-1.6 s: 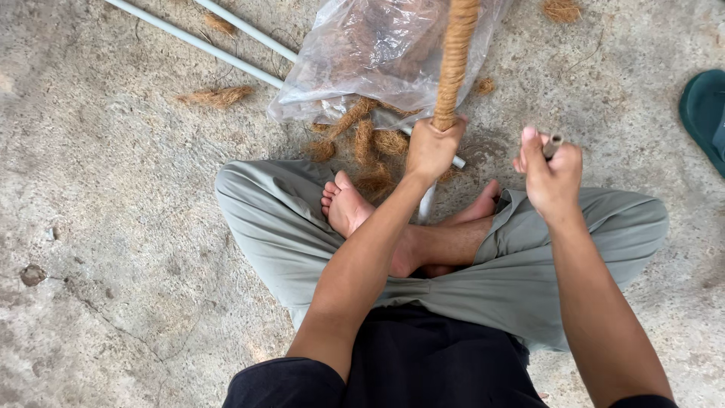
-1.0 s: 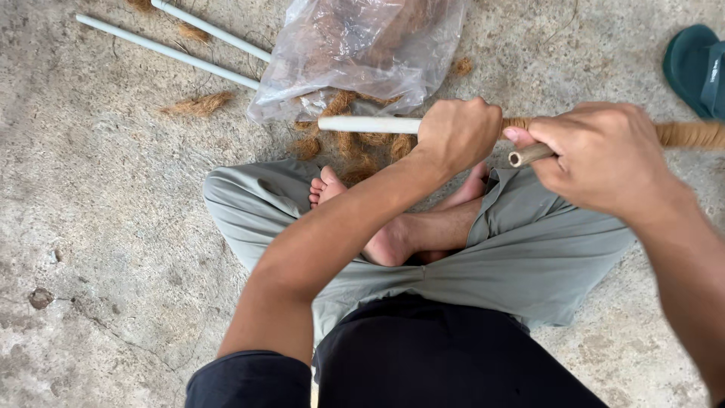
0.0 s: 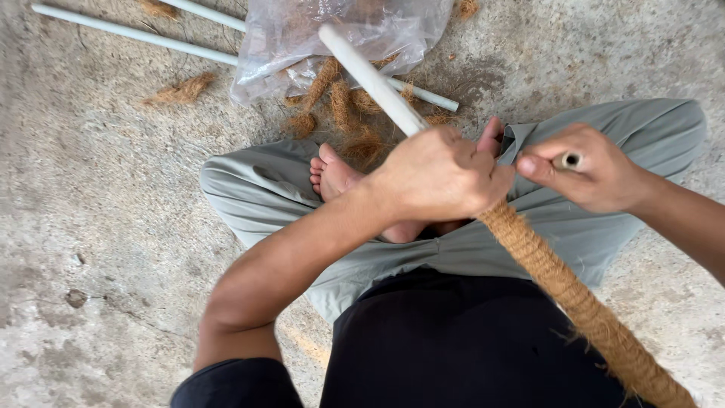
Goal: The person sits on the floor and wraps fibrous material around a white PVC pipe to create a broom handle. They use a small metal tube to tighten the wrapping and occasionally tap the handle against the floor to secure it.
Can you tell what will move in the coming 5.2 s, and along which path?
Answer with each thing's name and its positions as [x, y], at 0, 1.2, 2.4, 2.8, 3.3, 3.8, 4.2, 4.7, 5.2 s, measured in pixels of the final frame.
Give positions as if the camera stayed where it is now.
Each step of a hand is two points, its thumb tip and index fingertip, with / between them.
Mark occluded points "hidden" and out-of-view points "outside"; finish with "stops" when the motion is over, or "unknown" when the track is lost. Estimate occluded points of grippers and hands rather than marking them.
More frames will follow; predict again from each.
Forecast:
coir-wrapped white PVC pole: [555, 278] [441, 27] outside outside outside outside outside [544, 98] [559, 238]
small metal tube: [571, 162] outside [599, 119] [543, 131] [543, 121] [515, 154] [496, 164] [532, 67] [637, 36]
left hand: [485, 178]/[469, 178] outside [421, 51]/[416, 78] [403, 91]/[405, 117] [401, 85]/[405, 115] [416, 46]/[413, 70] [460, 39]/[451, 41] [471, 86]/[462, 91] [498, 151]/[483, 148]
right hand: [526, 169]/[556, 183] outside [559, 107]/[568, 148] [513, 120]/[523, 151] [510, 111]/[526, 144] [491, 145]/[511, 158] [480, 140]/[510, 151] [548, 46]/[529, 51] [584, 55]/[646, 76]

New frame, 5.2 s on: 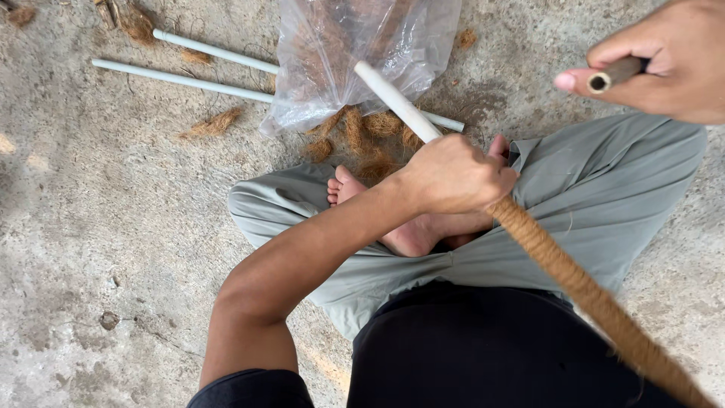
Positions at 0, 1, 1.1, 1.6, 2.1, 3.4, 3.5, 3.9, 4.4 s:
coir-wrapped white PVC pole: [561, 267] [484, 220] [474, 210] [467, 150] outside [383, 46] [375, 53] [386, 71] [407, 61]
small metal tube: [615, 75] [451, 101] [444, 97] [456, 43] [492, 42] [477, 153] [474, 150] [485, 139] [514, 171]
left hand: [494, 184]/[479, 181] [404, 36]/[392, 59] [389, 31]/[385, 51] outside/[366, 11] outside [409, 145]/[411, 160] [409, 144]/[411, 157] [417, 142]/[412, 164] [416, 128]/[417, 143]
right hand: [567, 94]/[630, 109] [423, 102]/[421, 126] [419, 100]/[418, 123] [428, 43]/[435, 73] [457, 30]/[471, 64] [452, 151]/[475, 172] [450, 149]/[472, 171] [459, 139]/[471, 160] [485, 166]/[504, 194]

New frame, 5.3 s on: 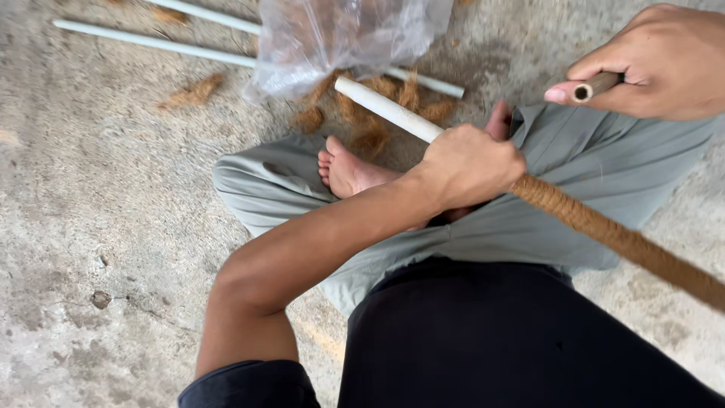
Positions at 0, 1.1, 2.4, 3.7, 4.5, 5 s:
coir-wrapped white PVC pole: [595, 224] [544, 237] [438, 64] outside outside outside
small metal tube: [595, 86] hidden outside outside [550, 61] [534, 57]
left hand: [489, 173]/[482, 172] [506, 120]/[485, 144] outside outside [437, 61]/[427, 79] [430, 63]/[432, 78]
right hand: [569, 109]/[595, 107] [518, 168]/[463, 205] outside/[399, 4] outside [517, 54]/[529, 91] [505, 51]/[517, 83]

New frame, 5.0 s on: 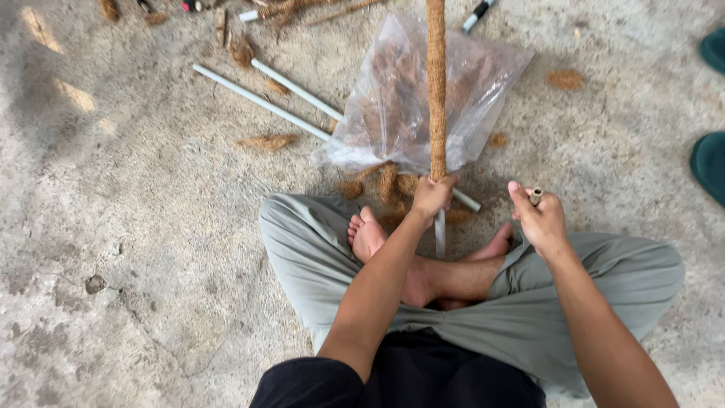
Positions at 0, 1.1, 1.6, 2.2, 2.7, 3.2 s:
coir-wrapped white PVC pole: [437, 88] [609, 268] [574, 345] [515, 264] [473, 184] [600, 86]
small metal tube: [535, 197] [575, 187] [601, 239] [522, 158] [498, 104] hidden
left hand: [456, 179]/[454, 190] [514, 215]/[504, 218] [542, 247]/[522, 243] [497, 124]/[482, 140] [444, 53]/[435, 65] [439, 25]/[433, 33]
right hand: [514, 186]/[519, 213] [590, 182]/[564, 173] [559, 236]/[584, 261] [494, 150]/[497, 178] [480, 98]/[471, 126] [475, 67]/[476, 89]

